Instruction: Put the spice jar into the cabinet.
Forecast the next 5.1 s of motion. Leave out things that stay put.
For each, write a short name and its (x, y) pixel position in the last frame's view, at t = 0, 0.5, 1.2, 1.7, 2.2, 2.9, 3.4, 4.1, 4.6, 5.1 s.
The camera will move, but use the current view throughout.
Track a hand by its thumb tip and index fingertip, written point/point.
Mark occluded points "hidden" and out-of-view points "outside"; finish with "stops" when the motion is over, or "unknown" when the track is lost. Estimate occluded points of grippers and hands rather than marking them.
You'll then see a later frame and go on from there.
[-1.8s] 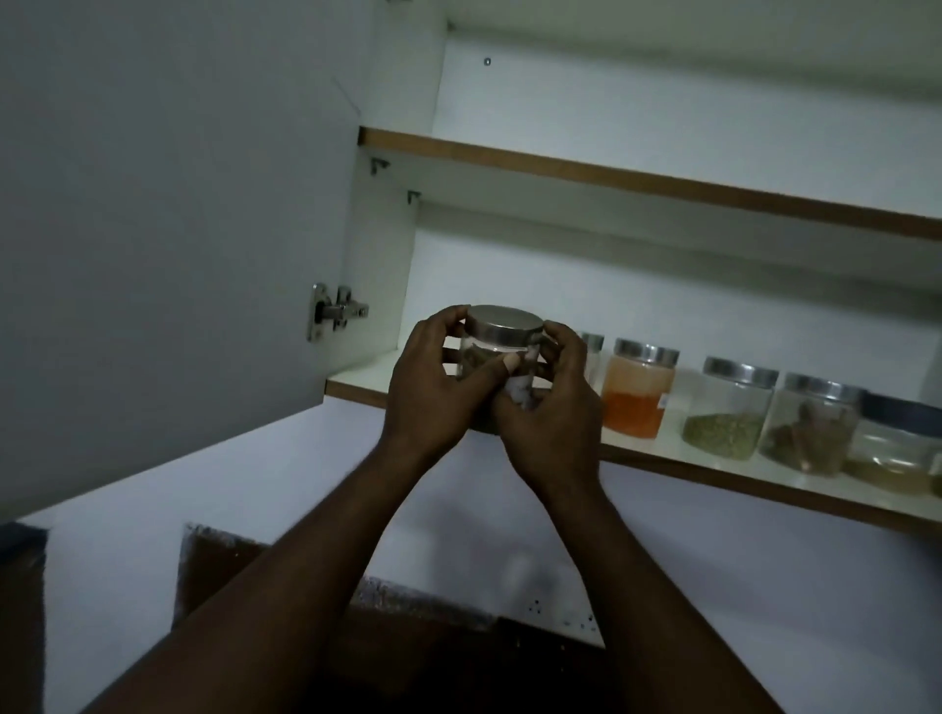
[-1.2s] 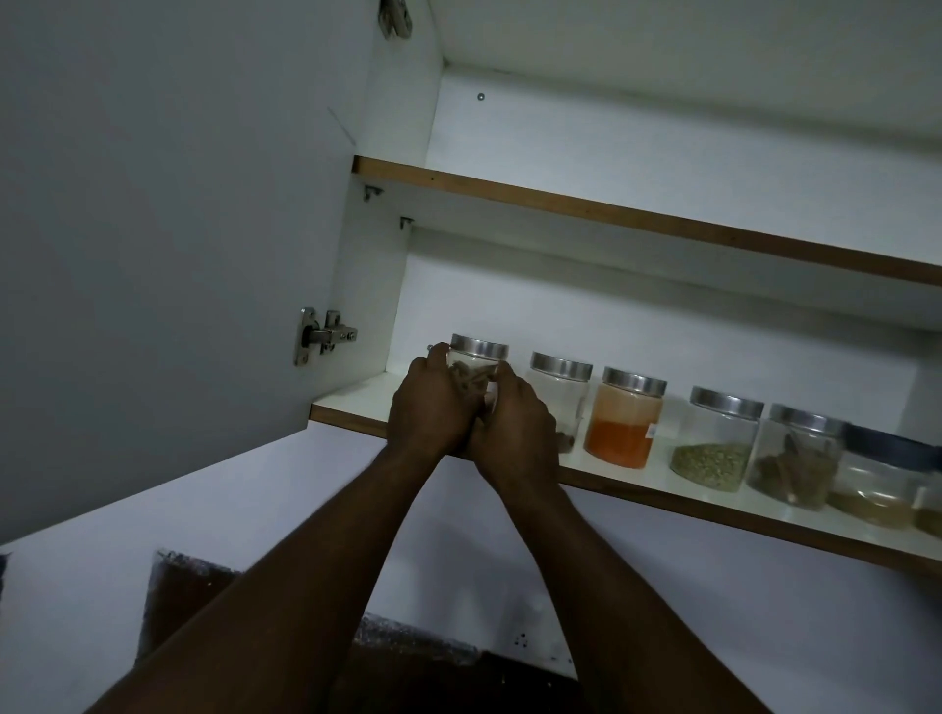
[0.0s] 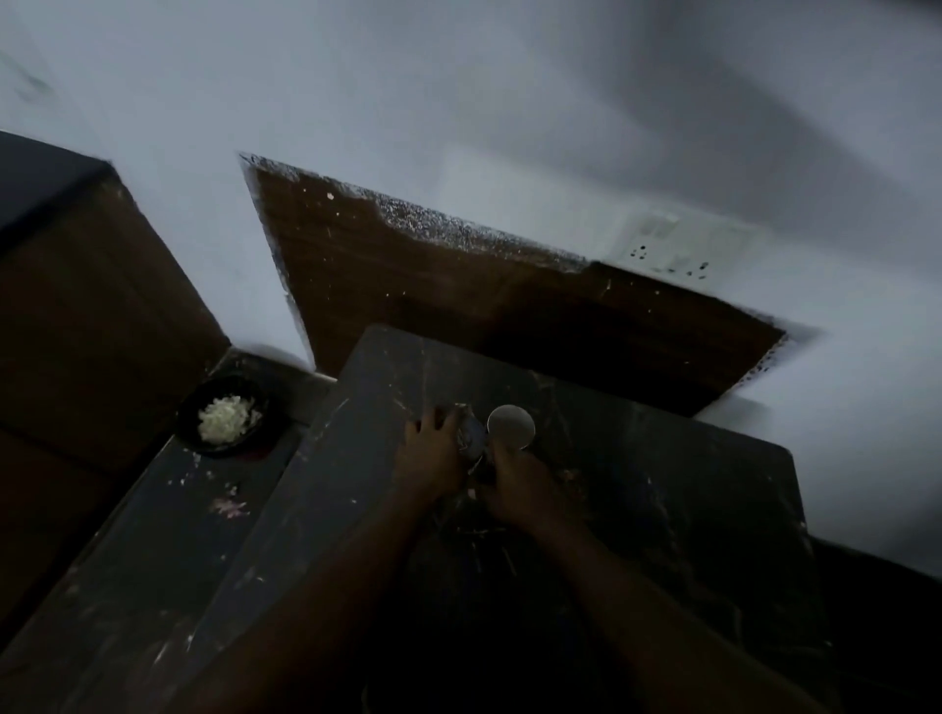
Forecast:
blue-lid black pepper jar: (468, 437) (470, 445) (491, 226) outside outside outside outside outside stops
left hand: (478, 464)/(458, 406) (479, 458)/(462, 400) (523, 263)/(443, 142) unknown
right hand: (472, 483)/(484, 440) (470, 506)/(479, 440) (472, 280)/(555, 185) unknown

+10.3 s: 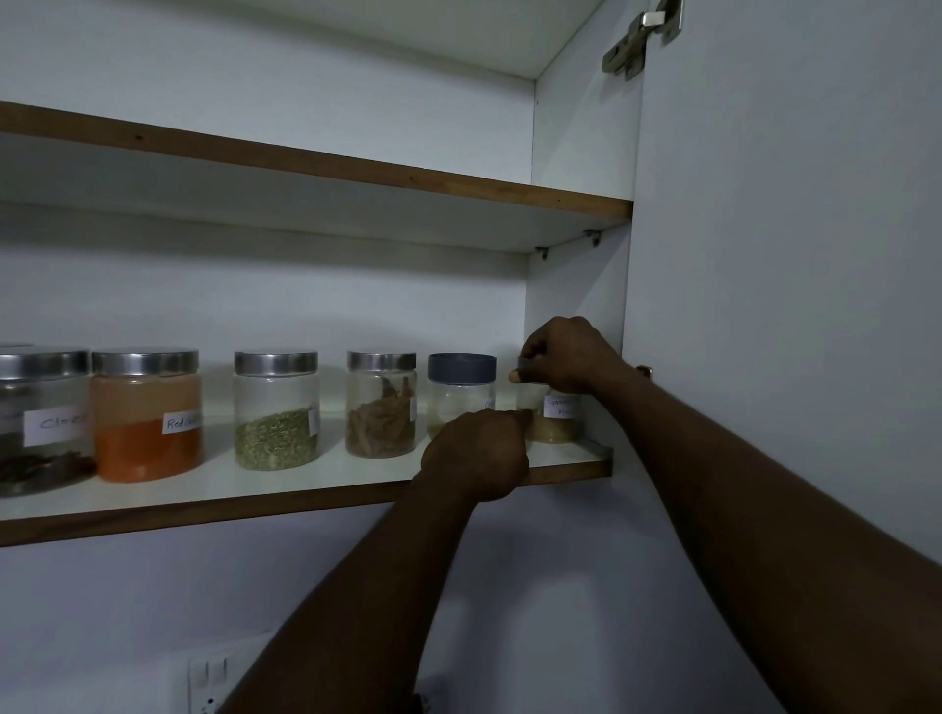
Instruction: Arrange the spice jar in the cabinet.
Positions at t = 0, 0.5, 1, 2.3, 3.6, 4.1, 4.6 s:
steel-lid cinnamon jar: (381, 403) (381, 403) (381, 403) (348, 398) (338, 403) (19, 435) (19, 435)
blue-lid coriander powder jar: (461, 389) (461, 389) (477, 395) (397, 398) stops
left hand: (511, 446)/(523, 425) (459, 435)/(452, 436) (467, 436)/(449, 424) (362, 443)/(342, 414) (422, 439)/(387, 418) (349, 444)/(328, 442) (311, 453)/(283, 425)
right hand: (510, 375)/(524, 362) (506, 346)/(515, 325) (457, 381)/(455, 352) (369, 364)/(366, 344) (396, 370)/(418, 344) (266, 356)/(292, 327) (290, 380)/(318, 343)

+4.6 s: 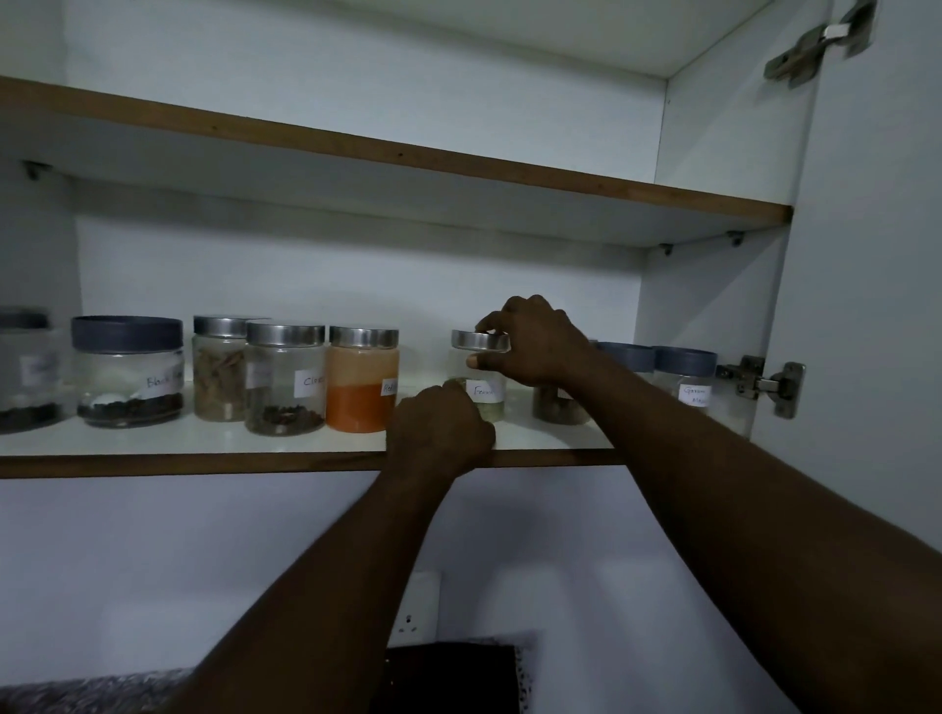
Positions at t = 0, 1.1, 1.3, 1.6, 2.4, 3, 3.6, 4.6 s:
steel-lid cloves jar: (286, 378) (286, 378) (286, 378) (286, 378) (286, 378) (286, 378) (299, 369) (388, 371)
red chilli powder jar: (362, 378) (362, 378) (362, 378) (365, 366) (452, 375) (450, 374) (423, 365) (423, 365)
steel-lid fennel jar: (477, 374) (502, 373) stops
left hand: (485, 421)/(456, 395) (474, 417)/(465, 412) (430, 414)/(422, 409) (408, 427)/(346, 376) (438, 432)/(420, 383) (408, 423)/(397, 385) (331, 409)/(240, 359) (400, 411)/(342, 377)
right hand: (469, 358)/(482, 327) (472, 344)/(488, 302) (404, 345)/(408, 301) (388, 362)/(371, 321) (459, 360)/(454, 320) (446, 357)/(449, 316) (313, 352)/(295, 313) (377, 352)/(381, 314)

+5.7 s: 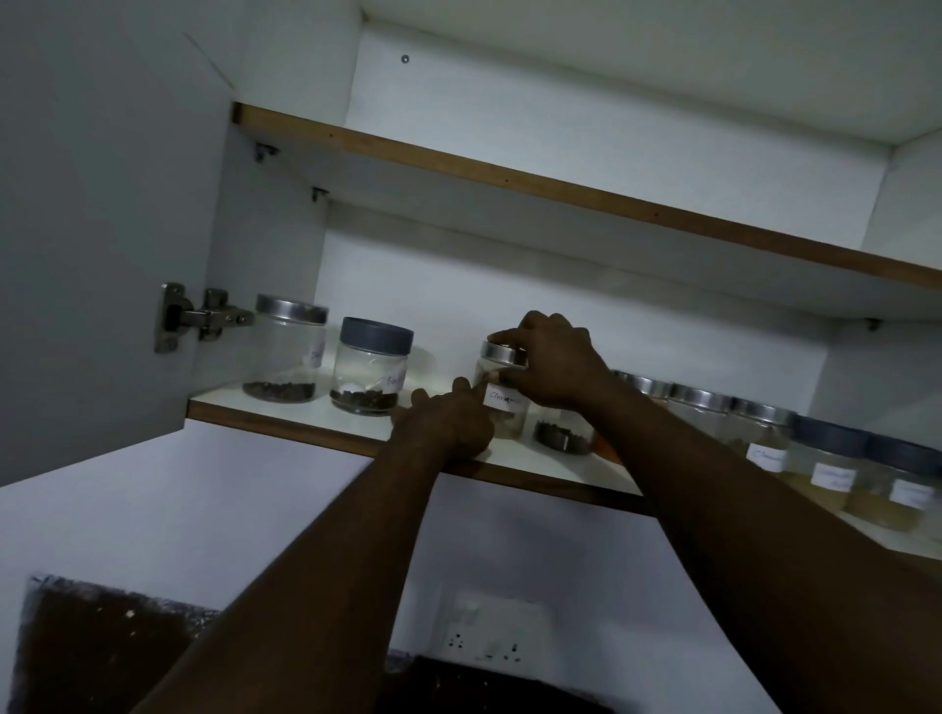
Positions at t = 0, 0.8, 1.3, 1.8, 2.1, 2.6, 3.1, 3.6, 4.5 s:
steel-lid black pepper jar: (286, 349) (286, 349) (286, 349) (286, 349) (286, 349) (295, 331) (390, 365) stops
blue-lid black pepper jar: (369, 367) (369, 367) (400, 367) (453, 380) stops
left hand: (478, 429)/(462, 401) (448, 419)/(395, 379) (405, 413)/(359, 380) (411, 415)/(412, 382) (410, 419)/(401, 387) (365, 406)/(276, 339) (376, 397)/(354, 372) (377, 395)/(349, 377) (730, 490)/(749, 478)
right hand: (490, 370)/(491, 332) (442, 337)/(467, 303) (400, 360)/(406, 331) (451, 365)/(455, 338) (450, 363)/(457, 328) (308, 337)/(297, 288) (385, 343)/(376, 311) (389, 344)/(395, 296) (818, 472)/(811, 465)

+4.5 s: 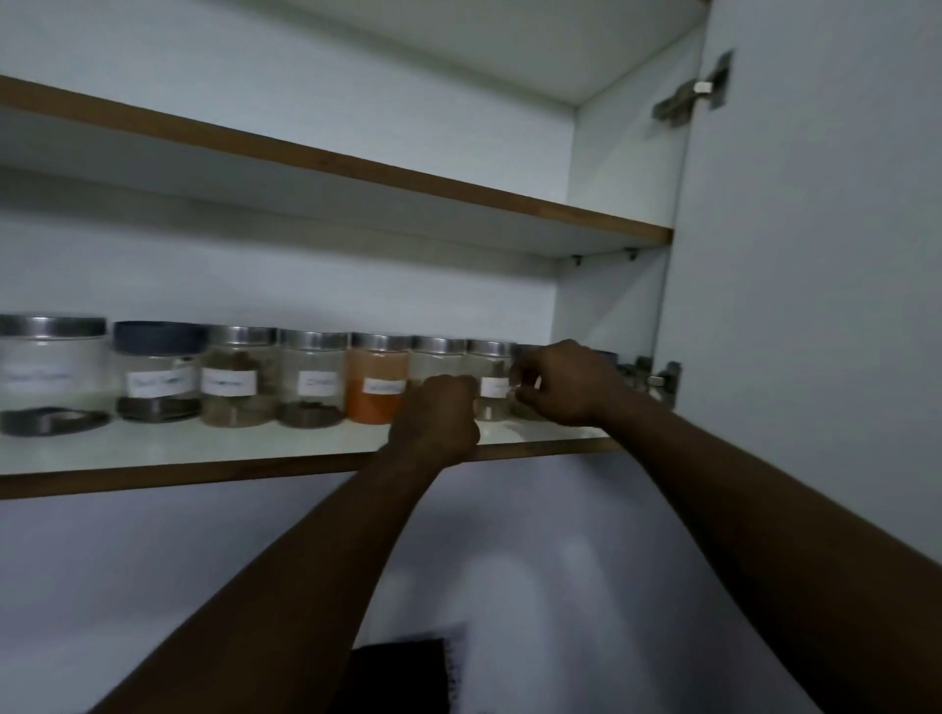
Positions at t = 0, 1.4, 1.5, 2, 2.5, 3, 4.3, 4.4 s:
steel-lid cinnamon jar: (489, 380) (489, 380) (489, 380) (489, 380) (489, 380) (489, 380) (473, 371) (469, 370)
blue-lid coriander powder jar: (539, 378) (539, 378) (539, 378) (539, 378) (520, 373) (516, 373) (511, 383) (511, 383)
left hand: (459, 423)/(474, 409) (581, 409)/(571, 402) (582, 407)/(566, 403) (569, 419)/(536, 423) (567, 415)/(539, 404) (565, 414)/(535, 405) (505, 415)/(485, 414) (506, 416)/(486, 415)
right hand: (520, 391)/(518, 386) (565, 354)/(557, 347) (561, 353)/(554, 349) (566, 320)/(555, 299) (511, 353)/(506, 350) (508, 350)/(506, 347) (460, 342)/(459, 332) (458, 343)/(456, 332)

